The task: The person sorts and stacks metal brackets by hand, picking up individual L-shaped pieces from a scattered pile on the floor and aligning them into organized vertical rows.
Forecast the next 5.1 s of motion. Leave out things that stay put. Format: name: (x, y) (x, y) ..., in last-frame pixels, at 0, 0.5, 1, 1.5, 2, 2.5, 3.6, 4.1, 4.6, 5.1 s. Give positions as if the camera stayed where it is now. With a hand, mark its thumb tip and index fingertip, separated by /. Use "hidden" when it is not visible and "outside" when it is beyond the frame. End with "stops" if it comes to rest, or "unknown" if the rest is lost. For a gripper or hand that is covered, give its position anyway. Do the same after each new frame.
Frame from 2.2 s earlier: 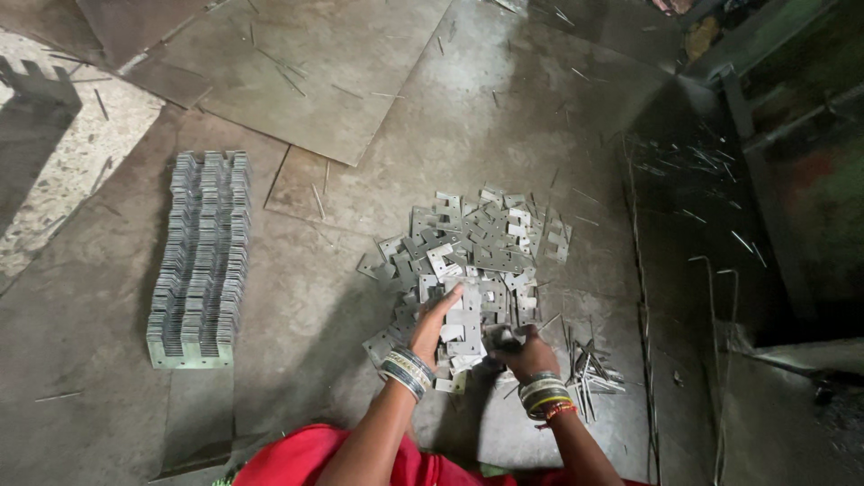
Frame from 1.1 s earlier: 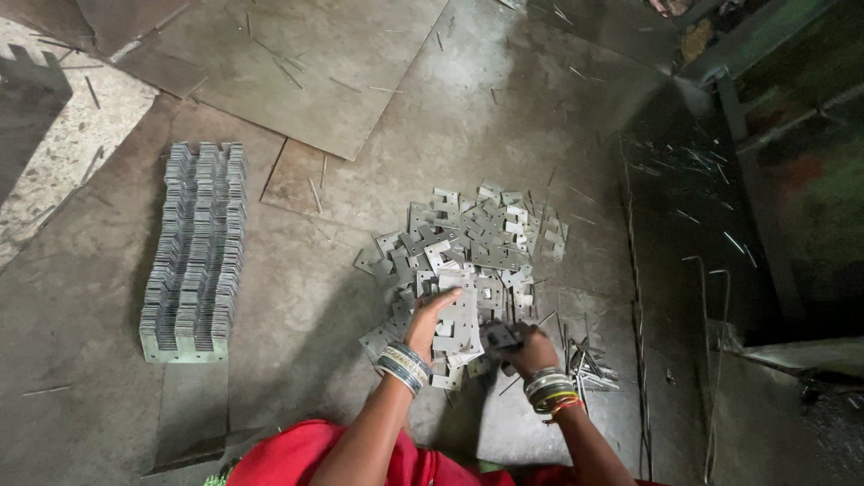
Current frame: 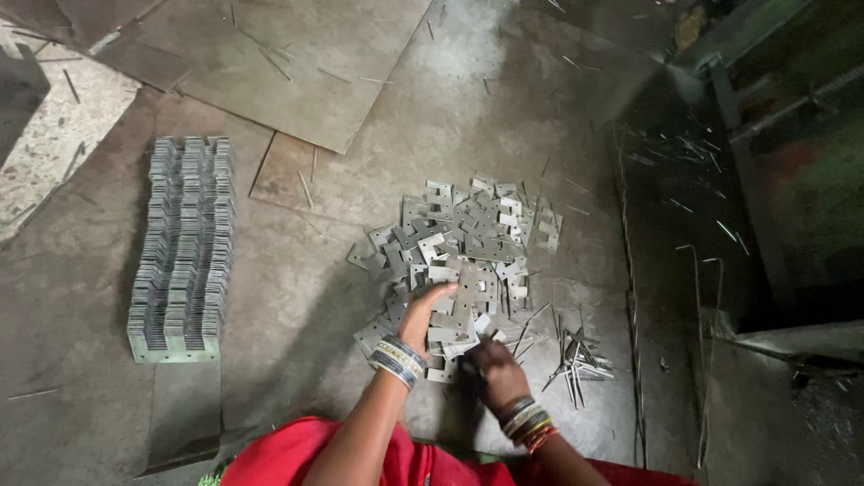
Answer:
notched metal bracket: hidden (522, 340) (543, 343) (543, 335) (535, 312) (548, 408) (549, 299) (556, 310) (468, 309) hidden
left hand: (450, 288)/(458, 286) (441, 279)/(448, 275) (436, 277)/(446, 275) (437, 276)/(453, 276) (437, 278)/(446, 275) (442, 277)/(451, 274) (441, 277)/(450, 272) (439, 282)/(455, 284) (443, 283)/(455, 284) (434, 278)/(453, 282)
right hand: (474, 365)/(474, 344) (539, 372)/(537, 355) (537, 356)/(542, 349) (553, 355)/(539, 336) (563, 320)/(556, 311) (552, 398)/(553, 398) (546, 305)/(556, 304) (562, 323)/(567, 318) (485, 321)/(493, 300) (481, 353)/(491, 318)

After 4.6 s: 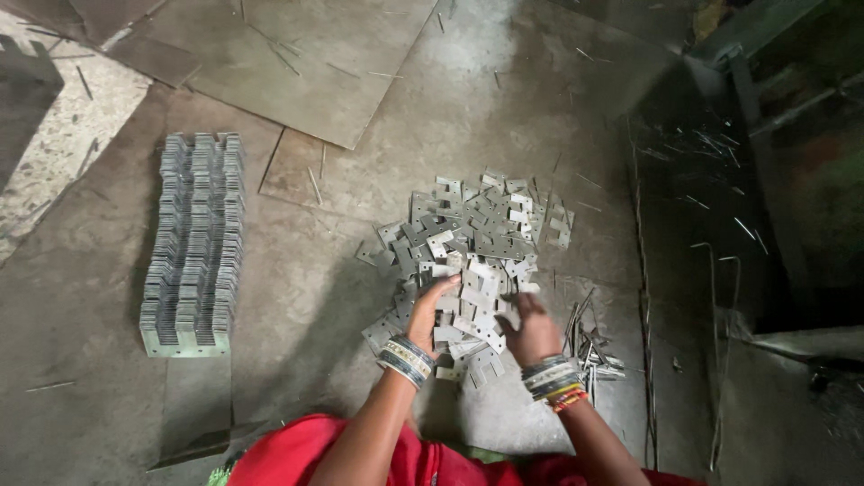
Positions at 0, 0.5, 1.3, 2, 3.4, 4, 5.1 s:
stack of metal brackets: (456, 302) (454, 302) (456, 303) (448, 308) (251, 365) (220, 368) (204, 331)
notched metal bracket: hidden (494, 330) (480, 286) hidden hidden hidden hidden
left hand: (453, 279)/(465, 280) (444, 275)/(463, 278) (444, 277)/(449, 270) (435, 273)/(451, 268) (241, 391)/(243, 364) (176, 410)/(184, 337) (214, 359)/(107, 296)
right hand: (496, 317)/(504, 297) (492, 349)/(502, 315) (499, 294)/(502, 282) (484, 277)/(491, 271) (248, 116)/(256, 113) (260, 380)/(240, 341) (230, 356)/(254, 282)

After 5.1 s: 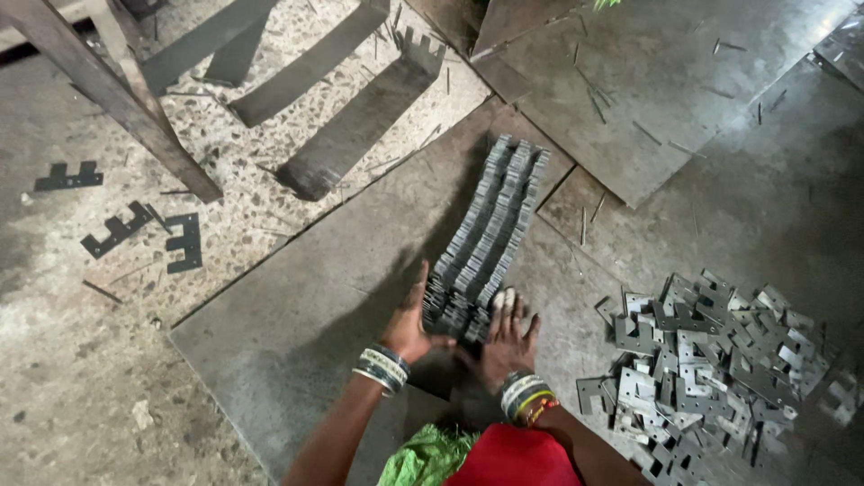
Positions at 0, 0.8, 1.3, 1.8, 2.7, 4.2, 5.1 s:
left hand: (454, 344)/(420, 261) (440, 344)/(417, 265) (440, 334)/(415, 255) (432, 339)/(422, 267) (441, 336)/(428, 256) (444, 342)/(427, 267) (661, 401)/(640, 379)
right hand: (456, 346)/(502, 298) (451, 349)/(496, 298) (445, 350)/(494, 297) (452, 357)/(496, 304) (446, 342)/(501, 293) (544, 387)/(541, 374) (663, 455)/(706, 457)

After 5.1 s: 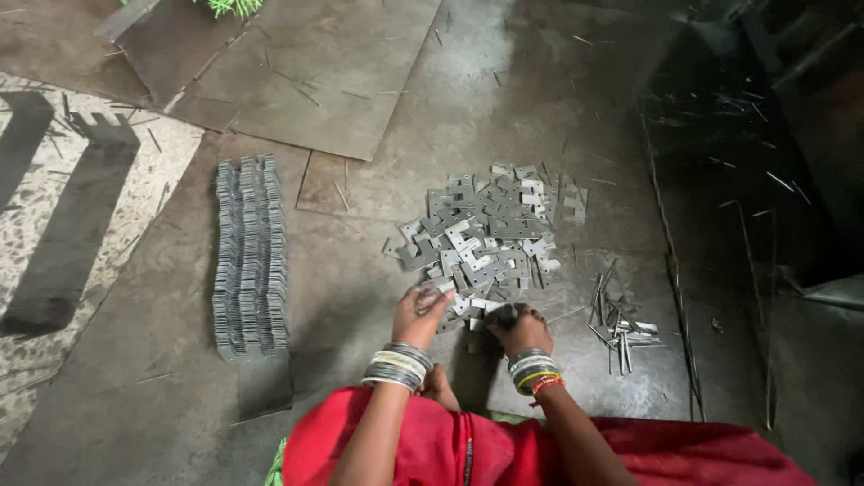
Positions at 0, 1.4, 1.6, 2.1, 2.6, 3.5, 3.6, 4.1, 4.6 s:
stack of metal brackets: (435, 293) (468, 299) (462, 288) (472, 276) (473, 270) (468, 267) (467, 263) (470, 271) (474, 274)
notched metal bracket: (491, 313) (475, 308) hidden hidden hidden hidden hidden hidden hidden
notched metal bracket: hidden (505, 325) (514, 339) (512, 216) (503, 214) (527, 191) (525, 207) (511, 255) (496, 269)
left hand: (451, 295)/(436, 287) (472, 285)/(478, 283) (469, 285)/(468, 277) (478, 264)/(479, 258) (480, 266)/(471, 255) (471, 262)/(461, 253) (473, 258)/(464, 248) (461, 255)/(458, 258) (453, 250)/(474, 260)
right hand: (491, 328)/(518, 308) (516, 340)/(493, 317) (513, 344)/(515, 321) (520, 228)/(529, 210) (520, 218)/(506, 206) (540, 192)/(535, 187) (543, 205)/(538, 201) (503, 266)/(511, 246) (528, 273)/(511, 254)

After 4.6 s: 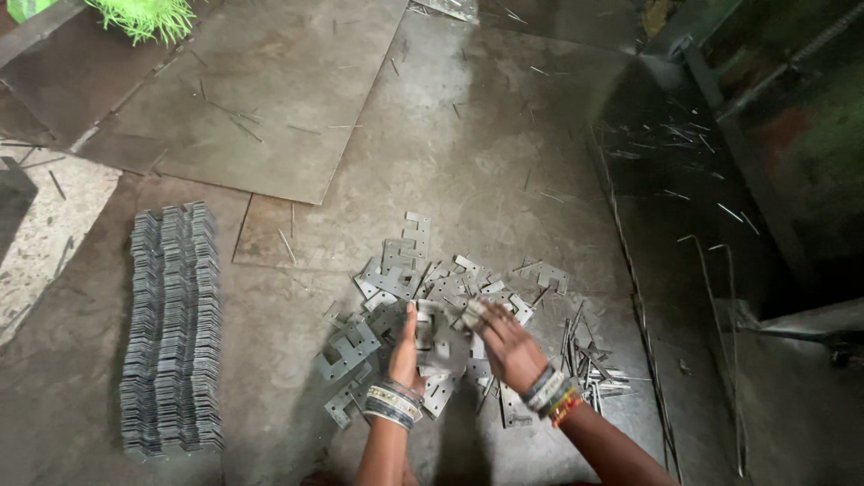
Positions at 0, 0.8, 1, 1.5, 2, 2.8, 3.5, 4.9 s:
stack of metal brackets: (435, 337) (413, 334) (407, 331) (418, 332) (414, 336) (420, 352) (412, 340) (414, 340)
notched metal bracket: hidden hidden hidden (488, 363) (481, 363) (456, 326) hidden hidden
left hand: (411, 312)/(434, 319) (394, 314)/(410, 307) (395, 317)/(395, 308) (392, 312)/(414, 308) (408, 322)/(413, 311) (376, 311)/(415, 313) (377, 309)/(419, 308) (365, 310)/(419, 311)
right hand: (493, 338)/(474, 319) (448, 316)/(437, 296) (439, 324)/(422, 305) (458, 312)/(461, 296) (494, 375)/(485, 339) (468, 331)/(471, 315) (470, 306)/(465, 292) (456, 321)/(453, 299)

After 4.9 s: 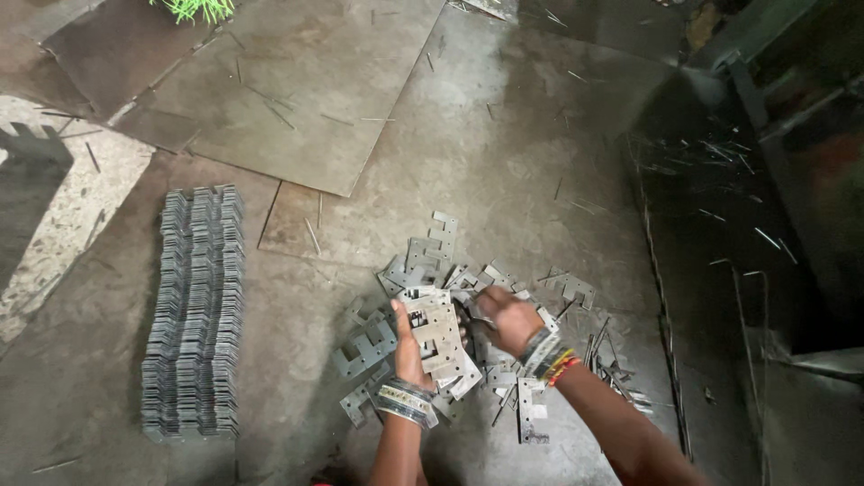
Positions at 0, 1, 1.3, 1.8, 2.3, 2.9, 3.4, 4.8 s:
stack of metal brackets: (437, 337) (447, 342) (441, 344) (458, 345) (458, 356) (459, 346) (455, 344) (451, 342)
notched metal bracket: hidden (521, 342) (523, 345) (554, 327) (461, 353) hidden hidden hidden
notched metal bracket: hidden hidden hidden hidden (528, 315) (521, 312) (453, 337) hidden
left hand: (392, 303)/(444, 308) (418, 306)/(428, 301) (412, 303)/(441, 305) (458, 314)/(458, 311) (437, 311)/(445, 310) (462, 326)/(459, 315) (436, 310)/(457, 316) (417, 305)/(442, 300)
right hand: (480, 321)/(479, 300) (547, 341)/(518, 315) (549, 354)/(539, 330) (566, 322)/(565, 302) (539, 327)/(547, 292) (523, 325)/(542, 315) (511, 326)/(514, 306) (486, 340)/(503, 335)

